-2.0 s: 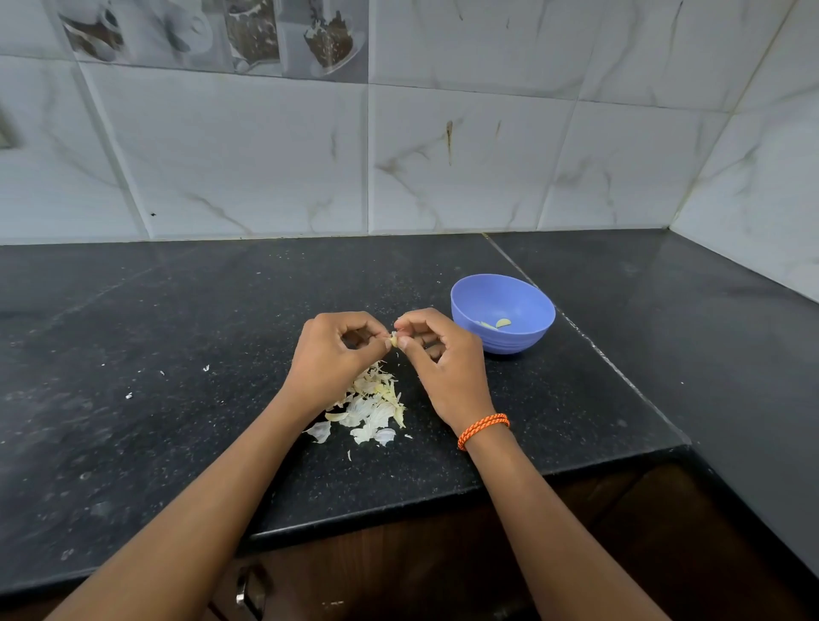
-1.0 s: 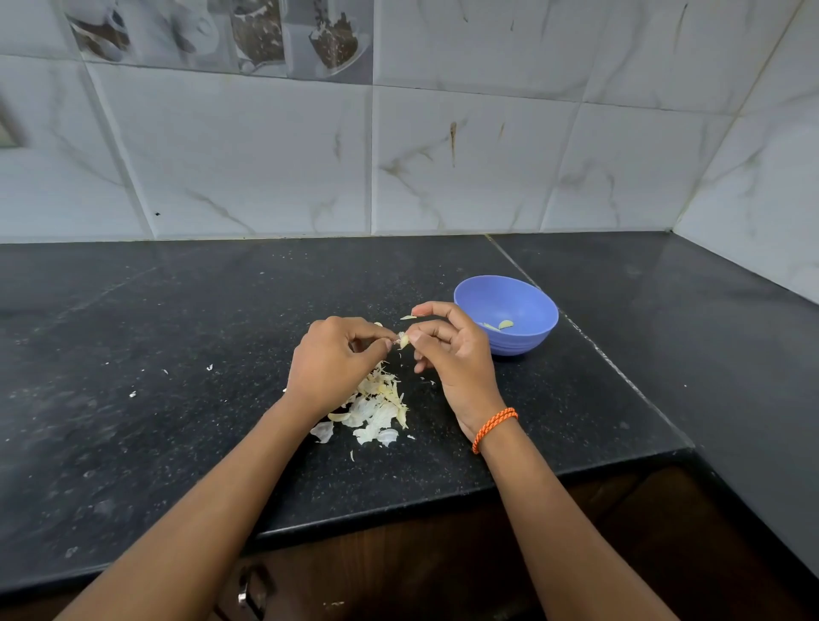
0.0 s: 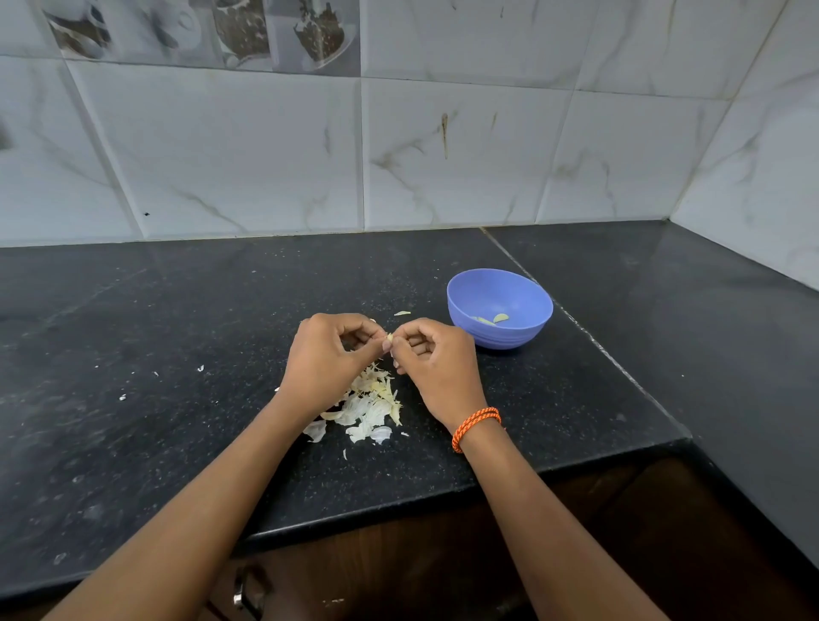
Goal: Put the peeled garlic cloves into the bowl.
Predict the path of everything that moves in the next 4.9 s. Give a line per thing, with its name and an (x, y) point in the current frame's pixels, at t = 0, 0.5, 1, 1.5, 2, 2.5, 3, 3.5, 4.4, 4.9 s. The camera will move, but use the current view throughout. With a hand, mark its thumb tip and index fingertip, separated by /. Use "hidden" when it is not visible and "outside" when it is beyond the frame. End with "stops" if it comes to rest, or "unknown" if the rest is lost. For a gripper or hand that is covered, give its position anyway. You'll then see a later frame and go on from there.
garlic clove: (388, 341) (393, 342) (396, 339) (392, 335) (388, 330) (386, 337) (391, 339) (404, 328) (387, 339) (385, 348)
left hand: (388, 338)/(386, 344) (387, 346)/(393, 346) (394, 340)/(399, 344) (387, 331)/(389, 339) (385, 329)/(385, 336) (383, 332)/(384, 342) (382, 333)/(377, 343) (365, 324)/(366, 332) (377, 339)/(384, 296) (369, 336)/(379, 305)
right hand: (396, 340)/(394, 346) (390, 347)/(403, 356) (394, 344)/(407, 355) (416, 336)/(409, 354) (396, 332)/(394, 326) (391, 336)/(388, 328) (396, 337)/(389, 330) (412, 326)/(409, 325) (398, 339)/(396, 340) (392, 349)/(394, 349)

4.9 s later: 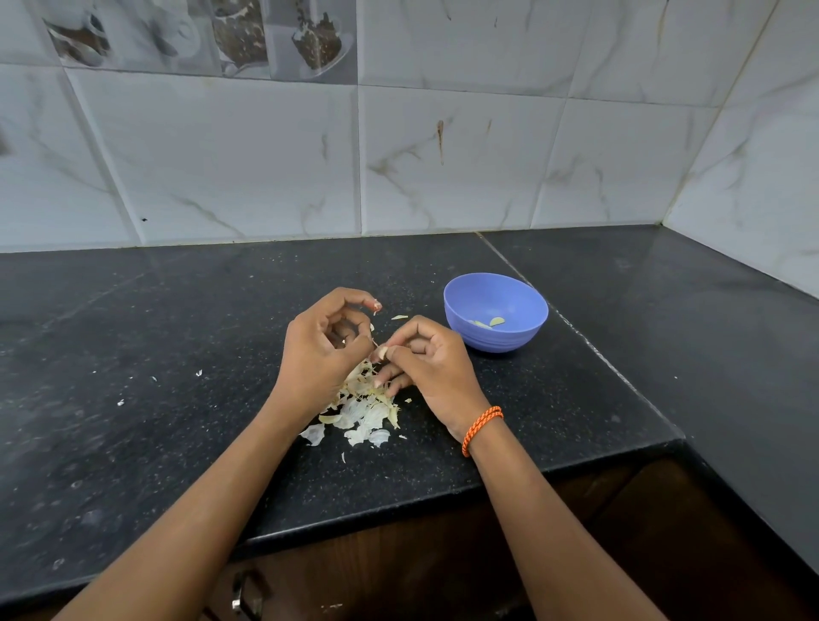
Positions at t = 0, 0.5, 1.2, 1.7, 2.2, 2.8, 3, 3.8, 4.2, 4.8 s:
garlic clove: (383, 352) (392, 349) (407, 401) (426, 344) (445, 287) (385, 352) (390, 361) hidden hidden hidden
left hand: (367, 340)/(377, 310) (358, 337)/(381, 318) (347, 359)/(373, 327) (347, 351)/(373, 324) (353, 344)/(377, 324) (377, 336)/(376, 292) (368, 339)/(373, 296) (358, 329)/(368, 304) (346, 327)/(355, 325) (363, 345)/(361, 338)
right hand: (390, 352)/(392, 353) (408, 339)/(393, 349) (419, 378)/(401, 353) (392, 383)/(377, 359) (457, 286)/(448, 257) (388, 352)/(377, 295) (393, 353)/(384, 292) (498, 284)/(491, 240) (409, 319)/(398, 320) (401, 324)/(399, 316)

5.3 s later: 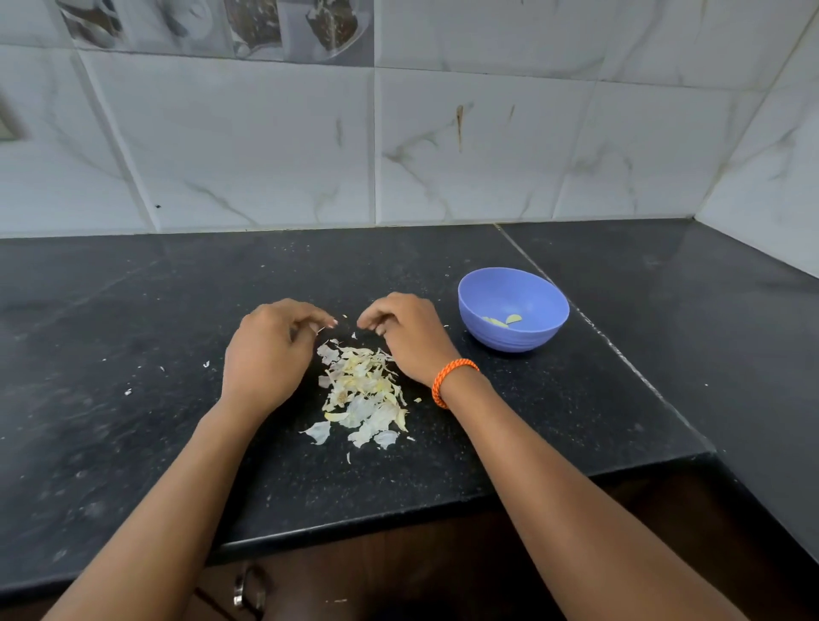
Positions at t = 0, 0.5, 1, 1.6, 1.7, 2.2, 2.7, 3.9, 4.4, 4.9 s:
pile of garlic peels: (362, 394) (367, 400) (351, 402) (331, 399) (330, 396) (326, 402) (331, 409) (421, 374) (369, 379) (149, 489)
left hand: (306, 322)/(333, 322) (333, 344)/(363, 334) (307, 325)/(337, 321) (286, 323)/(325, 324) (271, 325)/(316, 326) (286, 332)/(320, 336) (289, 336)/(321, 338) (372, 393)/(362, 402) (281, 335)/(252, 375) outside
right hand: (402, 320)/(367, 325) (373, 351)/(341, 355) (346, 359)/(335, 346) (338, 352)/(334, 338) (309, 393)/(330, 347) (311, 389)/(316, 366) (325, 371)/(326, 376) (405, 321)/(394, 326) (343, 332)/(337, 337) (26, 437)/(26, 460)

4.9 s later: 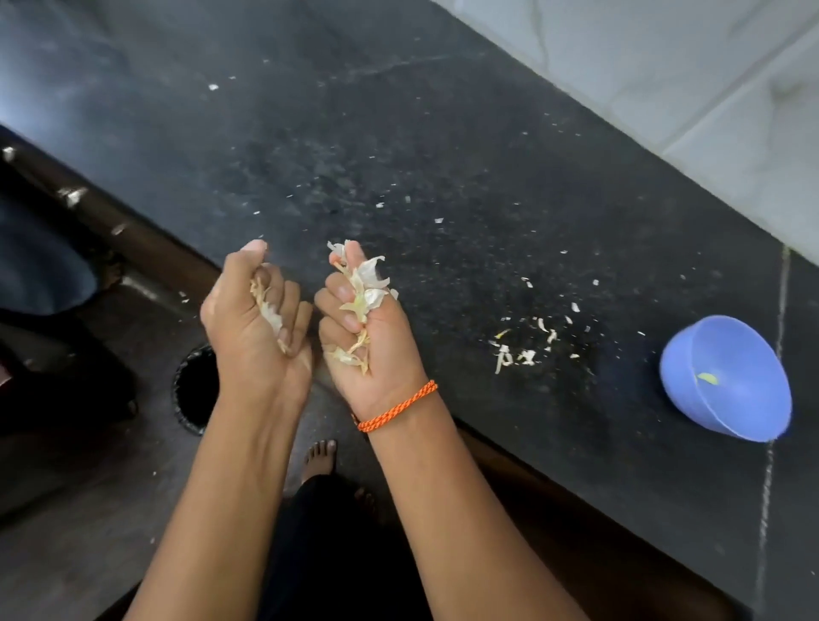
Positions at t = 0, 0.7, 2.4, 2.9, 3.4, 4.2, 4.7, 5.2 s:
pile of garlic peels: (360, 294) (254, 360) (236, 391) stops
small bunch of garlic peel scraps: (527, 343) (527, 343) (527, 343) (527, 343) (527, 343) (527, 343) (513, 346) (498, 332)
left hand: (271, 246)/(257, 295) (171, 382)/(164, 401) unknown
right hand: (345, 251)/(339, 268) (213, 353)/(210, 360) unknown

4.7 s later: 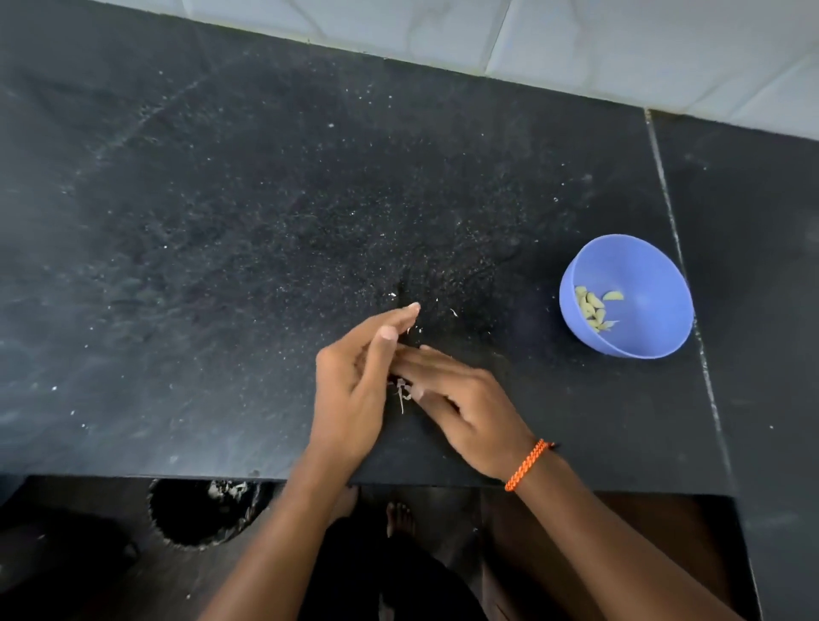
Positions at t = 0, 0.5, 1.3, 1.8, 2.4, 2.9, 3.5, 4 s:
small bunch of garlic peel scraps: (402, 388) (383, 376) (388, 392) hidden hidden (133, 571) (196, 489) hidden
left hand: (384, 325)/(407, 310) (294, 329)/(328, 315) (317, 338)/(344, 329) (313, 349)/(338, 339) (296, 379)/(317, 364) (98, 540)/(119, 504) (188, 513)/(185, 504) (209, 503)/(212, 500)
right hand: (416, 378)/(391, 352) (389, 300)/(362, 296) (390, 422)/(387, 365) (392, 395)/(377, 394) (367, 401)/(353, 394) (135, 575)/(128, 567) (206, 494)/(195, 494) (220, 465)/(211, 473)

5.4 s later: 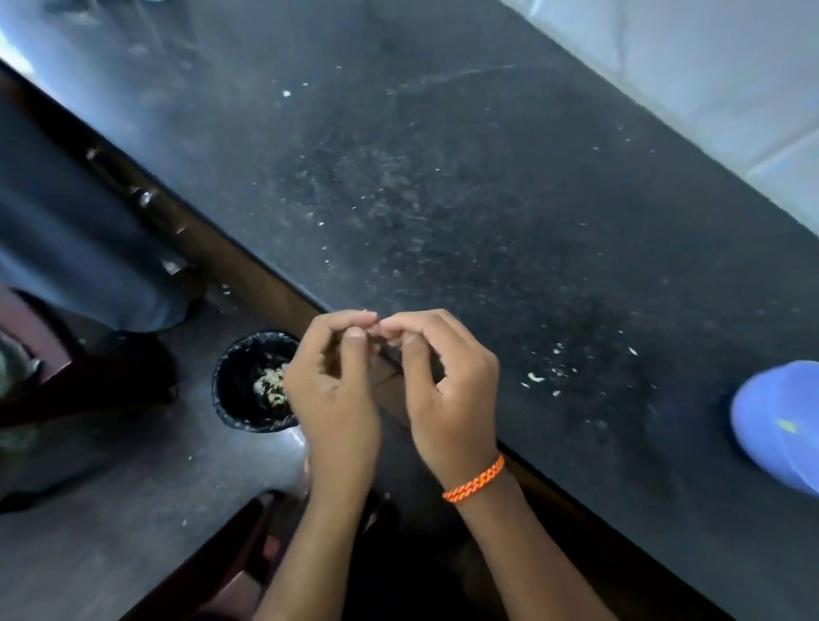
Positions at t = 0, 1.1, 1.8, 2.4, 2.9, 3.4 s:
pinch of garlic peel crumbs: (544, 374) (544, 374) (523, 375) (506, 377) hidden hidden
left hand: (352, 337)/(373, 326) (508, 327)/(532, 337) (495, 337)/(523, 345) (462, 331)/(487, 325) (228, 367)/(241, 352) (257, 382)/(266, 380)
right hand: (419, 337)/(392, 330) (621, 390)/(623, 347) (544, 411)/(527, 403) (523, 384)/(521, 366) (263, 379)/(245, 369) (291, 373)/(272, 370)

